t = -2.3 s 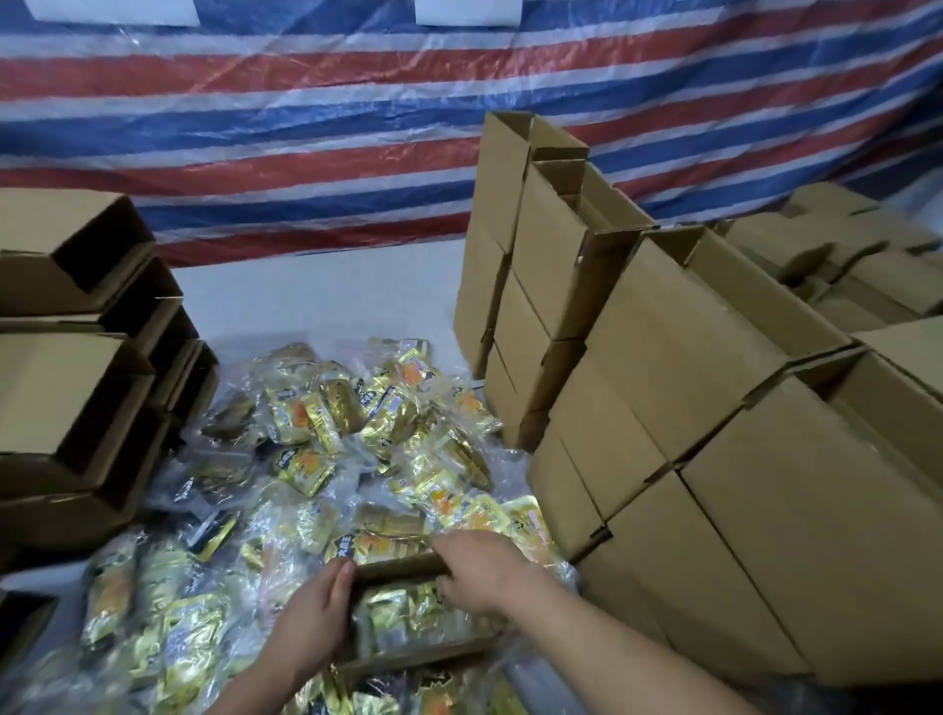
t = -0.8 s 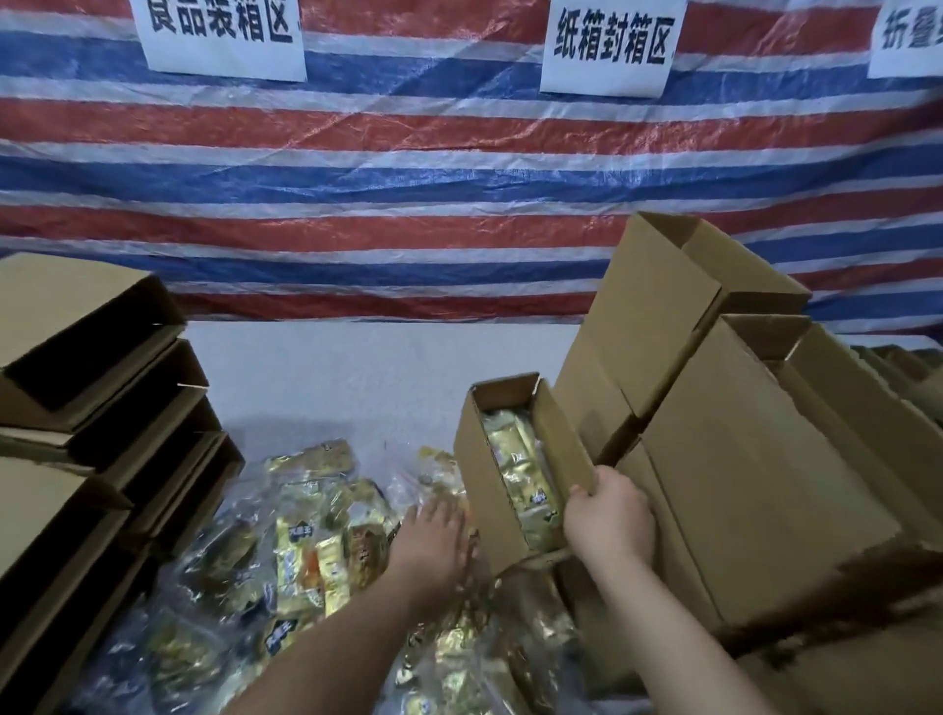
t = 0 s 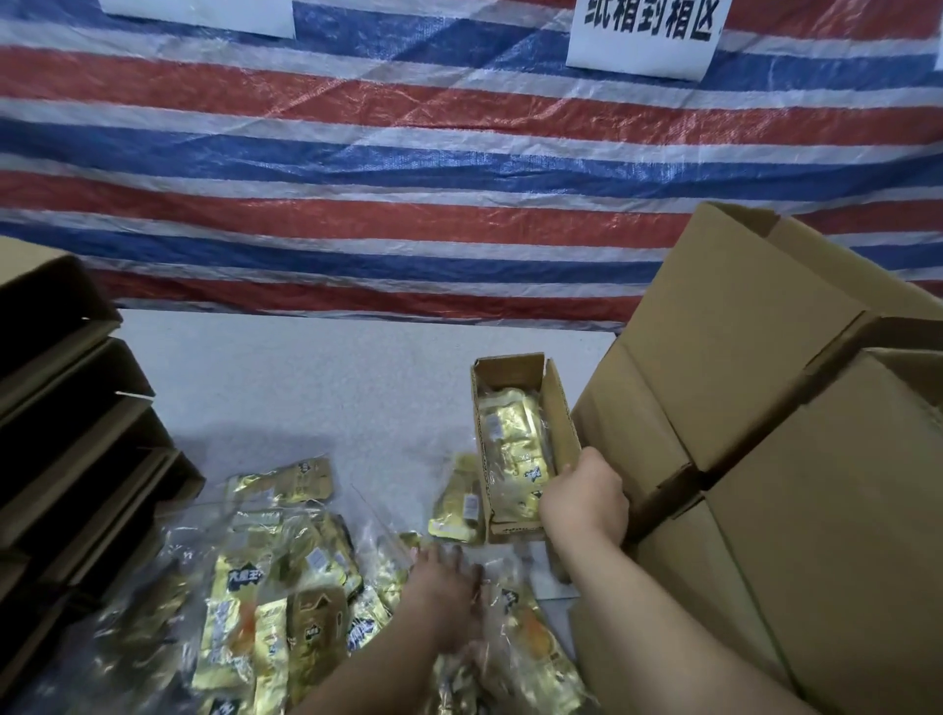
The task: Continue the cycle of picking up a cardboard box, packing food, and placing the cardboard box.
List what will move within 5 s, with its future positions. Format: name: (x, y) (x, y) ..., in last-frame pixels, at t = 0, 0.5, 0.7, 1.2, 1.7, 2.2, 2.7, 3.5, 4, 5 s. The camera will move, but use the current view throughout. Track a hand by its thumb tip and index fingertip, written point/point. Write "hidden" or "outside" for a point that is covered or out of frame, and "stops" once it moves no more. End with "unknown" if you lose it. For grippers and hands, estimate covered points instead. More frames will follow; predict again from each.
small cardboard box: (523, 447) (520, 465) (521, 451) (498, 502) (516, 496) (519, 514) stops
small bag of gold snack packets: (458, 498) (450, 508) (427, 492) (424, 517) stops
left hand: (478, 598)/(476, 555) (491, 588)/(486, 534) (487, 586)/(471, 532) (453, 625)/(441, 560) (478, 631)/(460, 574) outside outside outside outside unknown
right hand: (578, 474)/(570, 479) (570, 489)/(561, 502) (573, 482)/(565, 489) (551, 521)/(540, 510) (483, 531)/(500, 535) (486, 578)/(500, 547) outside outside outside unknown

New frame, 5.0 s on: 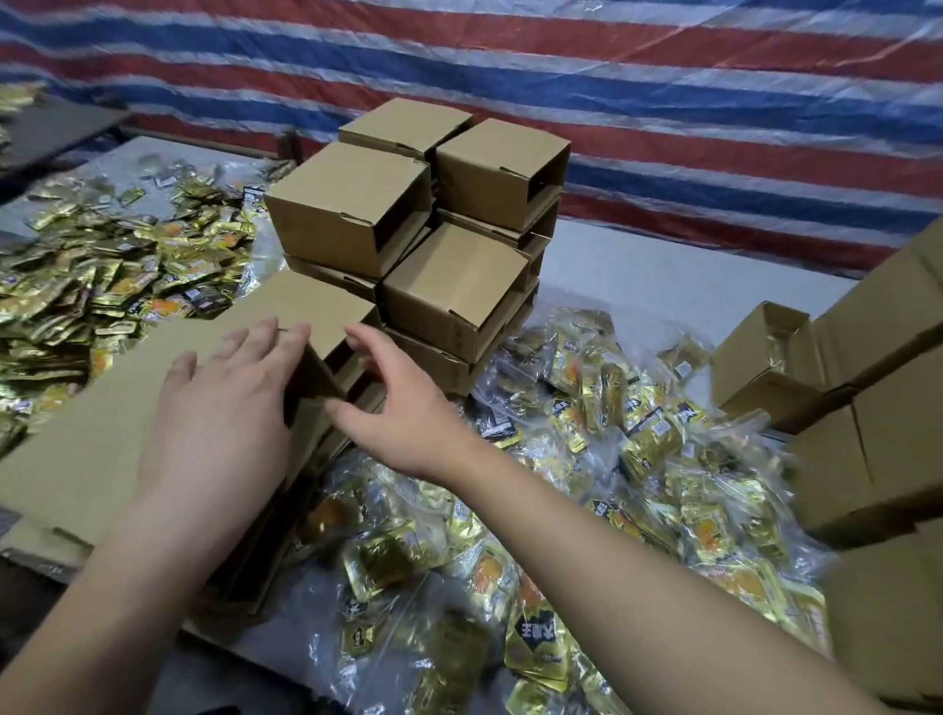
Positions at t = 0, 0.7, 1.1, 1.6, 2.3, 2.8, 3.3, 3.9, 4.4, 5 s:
small cardboard box: (133, 435) (631, 542) (665, 615) (661, 605) (661, 598) (757, 585) (757, 585) (757, 585) (675, 586) (676, 595)
clear bag of gold snack packets: (538, 637) (538, 637) (538, 637) (538, 637) (529, 643) (589, 435) (773, 416) (773, 492) (680, 615) (634, 594)
left hand: (262, 406)/(300, 313) (603, 476)/(607, 470) (648, 533)/(642, 547) (619, 491)/(612, 506) (550, 581)/(509, 518) (541, 398)/(535, 400) (723, 389)/(722, 389) (714, 428)/(726, 461) (611, 524)/(619, 532) (612, 525)/(620, 535)
right hand: (327, 403)/(345, 329) (704, 503)/(704, 503) (729, 601)/(735, 610) (720, 580)/(724, 585) (697, 571)/(693, 551) (643, 478)/(672, 424) (691, 477)/(725, 356) (730, 530)/(736, 428) (651, 607)/(670, 607) (630, 603)/(623, 595)

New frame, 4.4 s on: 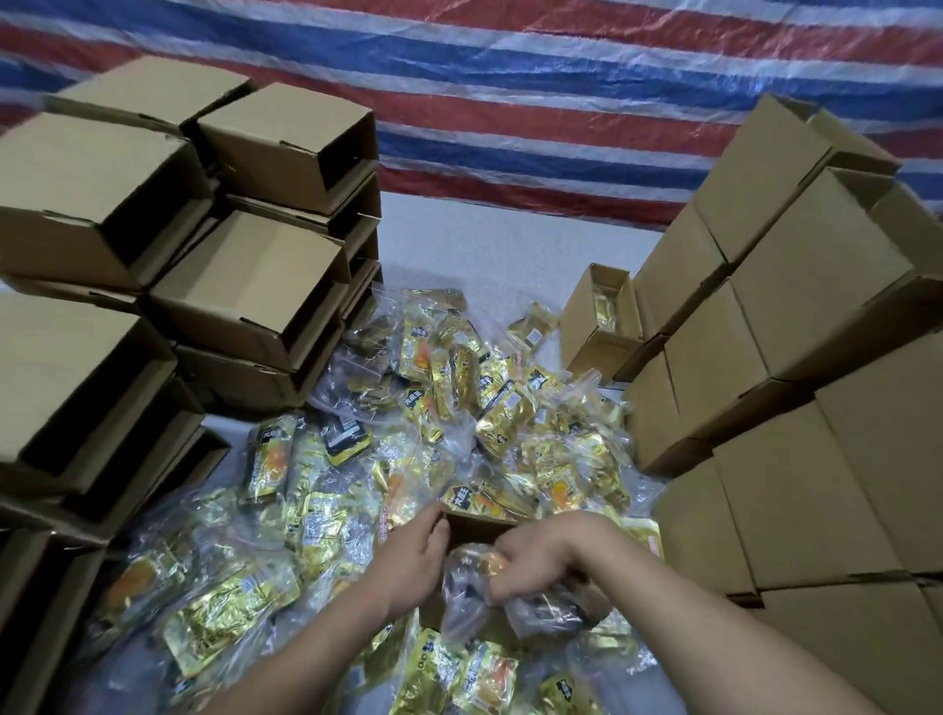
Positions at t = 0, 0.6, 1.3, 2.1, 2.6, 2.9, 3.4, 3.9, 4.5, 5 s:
small cardboard box: (494, 575) (496, 582) (509, 580) (493, 590) (488, 594) (485, 595) (463, 600) (466, 572) (506, 583) (506, 583)
clear bag of gold snack packets: (508, 597) (476, 583) (474, 581) (498, 588) stops
clear bag of gold snack packets: (270, 460) (270, 460) (270, 460) (270, 460) (270, 460) (270, 460) (258, 451) (272, 447) (455, 397) (553, 485)
left hand: (448, 518)/(458, 523) (449, 518)/(459, 526) (454, 526)/(462, 532) (367, 423)/(353, 403) (118, 404)/(62, 343) (186, 371)/(151, 325) (275, 466)/(232, 442) (290, 458)/(251, 456) (470, 446)/(492, 370) (509, 357)/(538, 366)
right hand: (486, 595)/(512, 583) (476, 590)/(474, 581) (464, 590)/(464, 614) (486, 509)/(497, 527) (465, 480)/(482, 508) (457, 489)/(475, 514) (445, 509)/(457, 522) (460, 473)/(473, 498) (458, 453)/(419, 318) (519, 476)/(527, 392)

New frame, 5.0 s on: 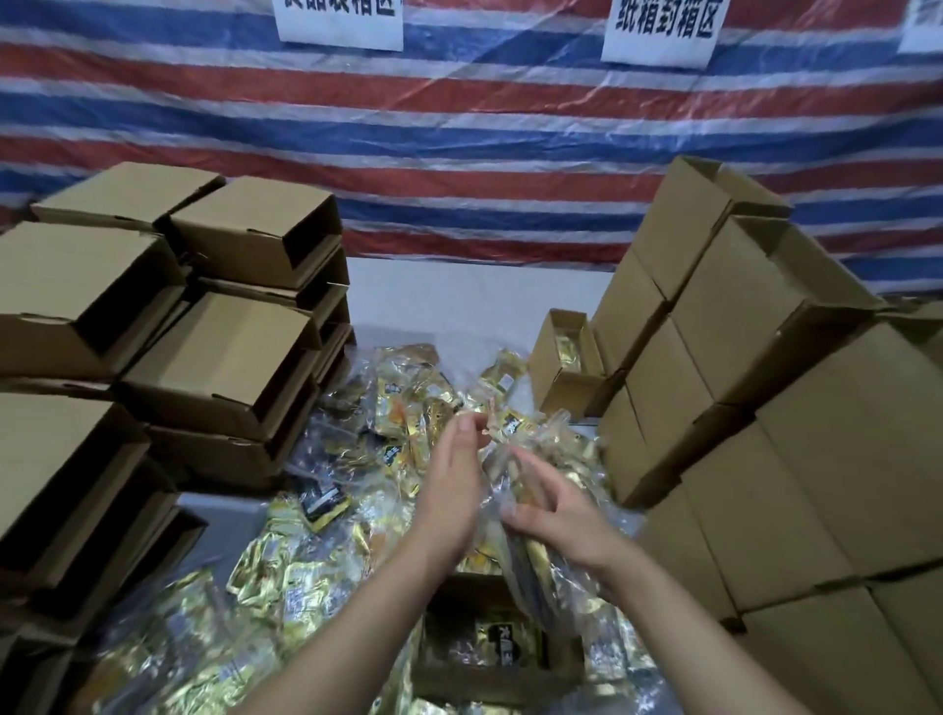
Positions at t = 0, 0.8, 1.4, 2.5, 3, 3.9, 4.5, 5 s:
small cardboard box: (494, 641) (478, 649) (478, 648) (497, 643) (488, 637) (542, 399) (599, 285) (601, 303)
clear bag of gold snack packets: (523, 531) (499, 672) (458, 642) (488, 644) (487, 651) (528, 415) (590, 282) (596, 301)
left hand: (471, 411)/(501, 417) (441, 602)/(448, 601) (431, 596)/(438, 597) (435, 616)/(442, 592) (458, 619)/(437, 624) (528, 431)/(491, 398) (587, 286)/(583, 285) (595, 297)/(577, 300)
right hand: (488, 524)/(495, 442) (467, 666)/(453, 618) (453, 647)/(471, 664) (529, 592)/(512, 549) (553, 628)/(541, 638) (577, 426)/(576, 450) (622, 279)/(619, 293) (634, 299)/(632, 311)

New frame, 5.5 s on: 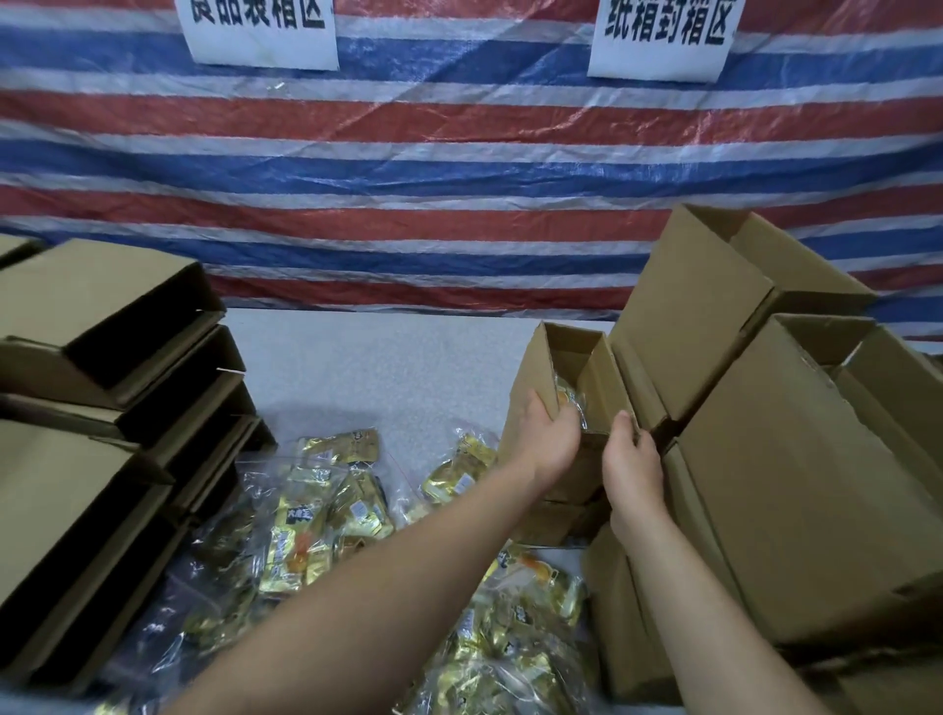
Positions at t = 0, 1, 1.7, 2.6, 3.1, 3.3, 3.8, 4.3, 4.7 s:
small cardboard box: (569, 410) (550, 421) stops
small cardboard box: outside outside outside outside (170, 542) outside outside outside outside
left hand: (568, 395)/(537, 381) (377, 538)/(392, 539) outside outside outside outside outside outside outside
right hand: (627, 411)/(627, 420) (544, 490)/(531, 511) outside outside outside outside outside outside outside

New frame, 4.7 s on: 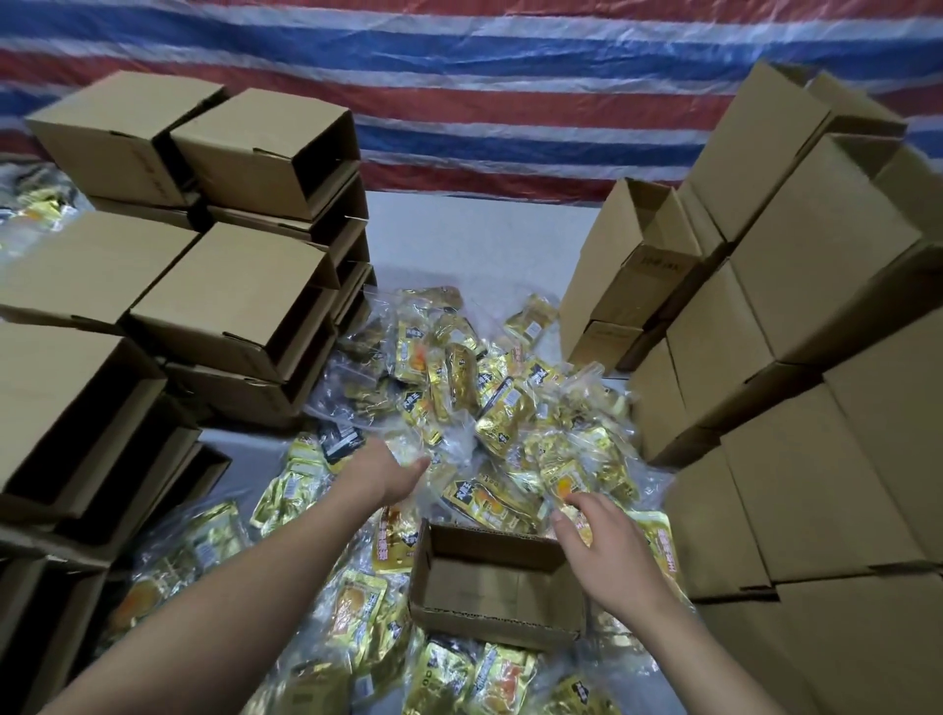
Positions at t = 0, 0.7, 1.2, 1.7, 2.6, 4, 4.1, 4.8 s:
small cardboard box: (497, 585) (497, 585) (497, 585) (497, 585) (482, 572) (483, 591) stops
clear bag of gold snack packets: (395, 509) (380, 464) (526, 317) (502, 433) (456, 580) (477, 586) stops
clear bag of gold snack packets: (312, 690) (312, 690) (312, 690) (312, 690) (312, 690) outside outside (214, 661)
left hand: (426, 457)/(374, 444) (405, 468)/(363, 437) (553, 289)/(505, 285) (470, 483)/(458, 449) (434, 509)/(434, 530) (319, 710)/(331, 614) (316, 704)/(330, 618) (331, 549)/(306, 502)
right hand: (554, 509)/(561, 489) (554, 482)/(552, 474) (562, 271)/(479, 303) (530, 462)/(510, 422) (460, 586)/(473, 609) (487, 523)/(499, 536) (488, 523)/(501, 534) (457, 506)/(472, 470)

